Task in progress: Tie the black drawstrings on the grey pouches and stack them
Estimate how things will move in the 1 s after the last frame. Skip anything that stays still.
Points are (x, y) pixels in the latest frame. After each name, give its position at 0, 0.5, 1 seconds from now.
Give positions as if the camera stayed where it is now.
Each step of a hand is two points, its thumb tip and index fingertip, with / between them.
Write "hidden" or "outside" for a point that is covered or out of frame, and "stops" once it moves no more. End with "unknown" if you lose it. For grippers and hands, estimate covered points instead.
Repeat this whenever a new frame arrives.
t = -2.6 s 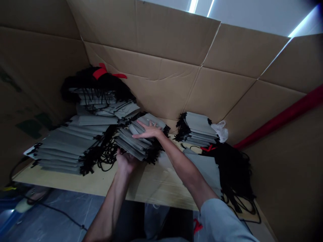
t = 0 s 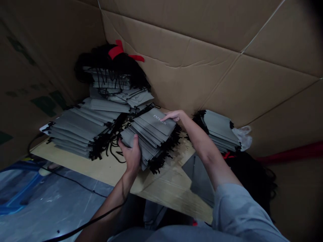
left hand: (135, 135)/(122, 134) (134, 133)/(128, 131) (132, 139)/(128, 137)

